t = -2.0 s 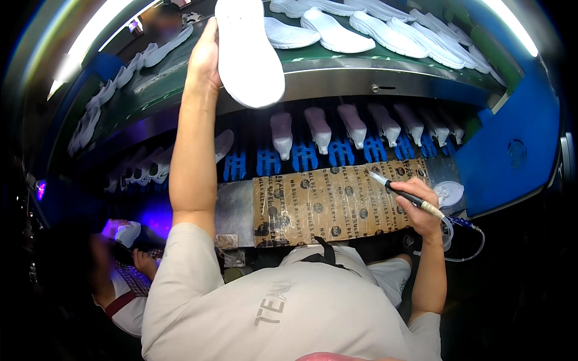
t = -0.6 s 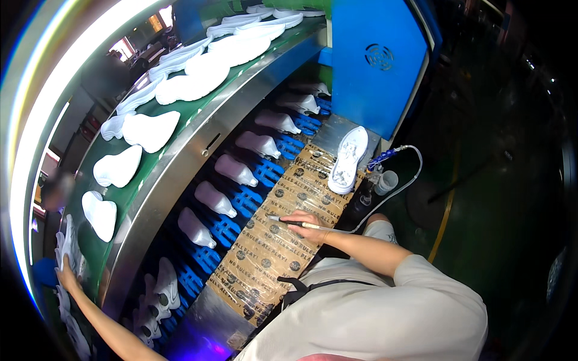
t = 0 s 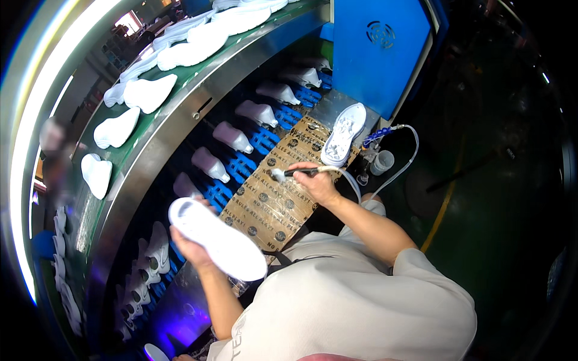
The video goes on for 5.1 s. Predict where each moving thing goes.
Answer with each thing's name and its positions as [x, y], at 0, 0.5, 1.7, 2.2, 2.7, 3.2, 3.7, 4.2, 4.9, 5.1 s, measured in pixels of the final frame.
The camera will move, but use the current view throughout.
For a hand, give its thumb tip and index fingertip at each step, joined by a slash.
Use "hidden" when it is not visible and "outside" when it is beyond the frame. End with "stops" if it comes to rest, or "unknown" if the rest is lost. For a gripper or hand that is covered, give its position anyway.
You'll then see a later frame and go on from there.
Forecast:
glue brush with hose: [305, 171] [277, 177] [290, 204] [284, 203] [291, 191] [299, 184] [305, 173] [298, 170] [318, 164] [308, 175]
white shoe sole: [218, 239] [259, 206] [221, 176] [233, 157] [258, 172] [256, 187] [247, 197] [241, 204] [104, 105] [104, 105]
left hand: [173, 226]/[189, 199] [226, 201]/[258, 185] [194, 166]/[223, 141] [194, 147]/[241, 136] [244, 137]/[256, 150] [246, 149]/[259, 164] [237, 164]/[249, 175] [225, 175]/[246, 179] [66, 137]/[72, 133] [74, 186]/[74, 191]
right hand: [293, 176]/[289, 169] [269, 186]/[260, 176] [281, 221]/[268, 215] [276, 220]/[260, 214] [283, 210]/[267, 204] [292, 202]/[276, 196] [297, 191]/[281, 185] [291, 187]/[275, 177] [313, 172]/[306, 160] [305, 183]/[297, 173]

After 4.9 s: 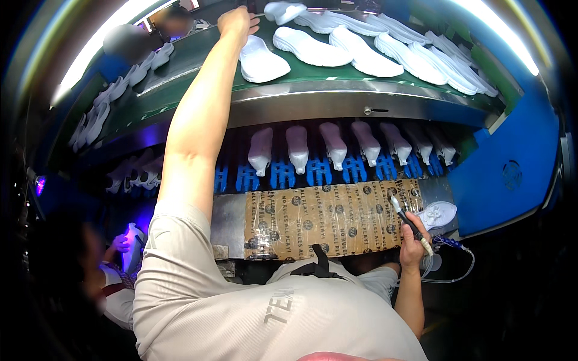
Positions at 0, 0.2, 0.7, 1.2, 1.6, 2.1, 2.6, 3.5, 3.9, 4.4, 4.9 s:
glue brush with hose: [411, 225] [393, 223] [369, 227] [365, 225] [363, 221] [395, 216] [370, 200] [352, 236] [373, 245] [374, 247] [382, 244]
white shoe sole: hidden hidden hidden [167, 54] [162, 54] [290, 224] [324, 217] [309, 174] [316, 154] [351, 176] [337, 194]
left hand: [241, 6]/[246, 9] [205, 46]/[198, 50] [163, 69]/[157, 58] [166, 65]/[152, 65] [137, 62]/[137, 67] [293, 186]/[319, 186] [319, 186]/[340, 187] [303, 147]/[345, 155] [314, 121]/[363, 131] [382, 145]/[386, 155] [381, 167]/[369, 179]
right hand: [403, 226]/[406, 214] [385, 226]/[386, 215] [362, 226]/[363, 217] [359, 226]/[359, 216] [356, 221]/[356, 212] [389, 214]/[389, 206] [359, 198]/[361, 185] [336, 241]/[330, 228] [351, 259]/[345, 246] [355, 255]/[347, 244] [364, 258]/[357, 246]

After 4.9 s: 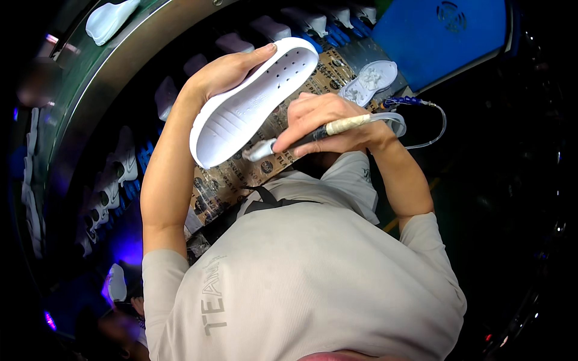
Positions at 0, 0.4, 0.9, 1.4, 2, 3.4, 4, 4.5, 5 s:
glue brush with hose: [312, 135] [316, 124] [323, 110] [303, 101] [322, 99] [321, 112] [321, 98] [280, 102] [271, 136]
white shoe sole: [253, 102] [242, 108] [227, 117] [239, 115] [244, 141] outside stops
white shoe sole: hidden hidden hidden hidden hidden [36, 218] [180, 159] [253, 146] [238, 127]
left hand: [273, 48]/[271, 68] [265, 56]/[265, 77] [246, 61]/[251, 84] [239, 66]/[264, 74] [221, 141]/[254, 131] [42, 212]/[39, 228] [123, 143]/[148, 110] [215, 119]/[253, 108] [196, 105]/[235, 86]
right hand: [298, 161]/[280, 151] [301, 140]/[284, 130] [310, 123]/[294, 112] [284, 108]/[278, 92] [316, 101]/[314, 93] [315, 114]/[313, 105] [314, 101]/[310, 94] [269, 112]/[261, 102] [258, 146]/[244, 134]

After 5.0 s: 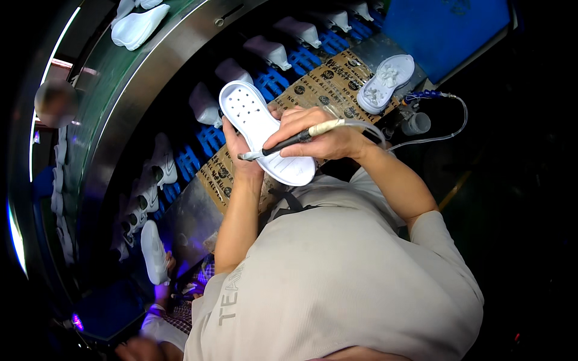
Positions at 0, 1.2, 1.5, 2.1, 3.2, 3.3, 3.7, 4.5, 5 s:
glue brush with hose: [294, 140] [310, 150] [321, 151] [334, 115] [326, 112] [324, 115] [329, 119] [325, 122] [324, 108]
white shoe sole: [266, 133] [273, 99] [272, 115] [251, 128] [129, 49] [129, 49] [137, 41] [125, 37] [125, 37]
white shoe sole: hidden hidden hidden hidden hidden hidden hidden [69, 130] [84, 127]
left hand: [222, 116]/[256, 95] [267, 44]/[281, 63] [287, 58]/[288, 81] [259, 78]/[264, 95] [76, 124]/[72, 126] [73, 127]/[66, 128] [135, 63]/[124, 30] [77, 136]/[68, 147] [56, 175]/[58, 153]
right hand: [282, 150]/[268, 139] [299, 166]/[281, 162] [311, 172]/[291, 167] [319, 137]/[299, 129] [322, 119]/[315, 110] [319, 121]/[316, 111] [323, 123]/[320, 114] [319, 126]/[315, 116] [317, 111]/[313, 103]

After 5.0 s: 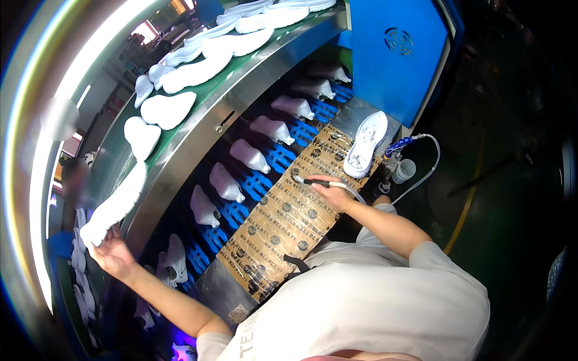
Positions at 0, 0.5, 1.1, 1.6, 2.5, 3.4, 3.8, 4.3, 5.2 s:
glue brush with hose: [319, 182] [319, 186] [288, 221] [291, 232] [312, 226] [320, 197] [322, 194] [338, 179] [338, 185]
white shoe sole: [116, 204] [282, 238] [275, 218] [241, 198] [276, 196] [255, 216] [257, 216] [270, 240] [120, 121]
left hand: [91, 238]/[92, 220] [247, 223]/[277, 208] [236, 207]/[259, 188] [198, 193]/[227, 169] [273, 153]/[280, 167] [258, 178]/[268, 191] [246, 184]/[265, 189] [253, 251]/[272, 233] [94, 242]/[86, 248]
right hand: [313, 186]/[309, 180] [314, 191]/[305, 185] [281, 228]/[268, 222] [286, 247]/[271, 240] [305, 244]/[288, 241] [316, 211]/[301, 208] [317, 209]/[304, 202] [334, 184]/[329, 177] [335, 190]/[331, 185]

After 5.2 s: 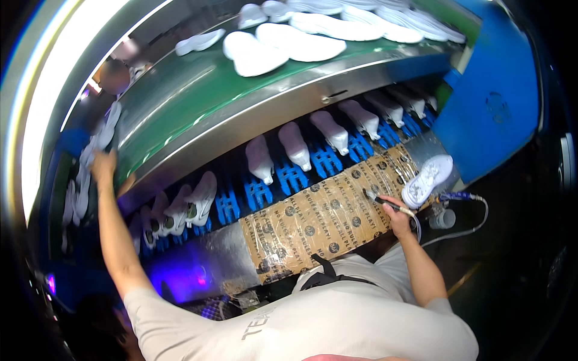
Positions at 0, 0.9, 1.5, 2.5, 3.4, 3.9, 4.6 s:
glue brush with hose: [388, 203] [383, 204] [402, 194] [425, 216] [411, 235] [397, 224] [407, 210]
white shoe sole: hidden [92, 180] [300, 230] [391, 188] [384, 185] [345, 202] [324, 203]
left hand: [114, 149]/[102, 152] [96, 191]/[85, 200] [262, 194]/[296, 181] [374, 152]/[402, 159] [413, 146]/[406, 161] [379, 168]/[367, 178] [349, 165]/[340, 177]
right hand: [384, 207]/[382, 200] [377, 206]/[375, 197] [395, 195]/[391, 187] [415, 224]/[415, 211] [398, 244]/[392, 236] [384, 235]/[374, 227] [397, 217]/[387, 209]

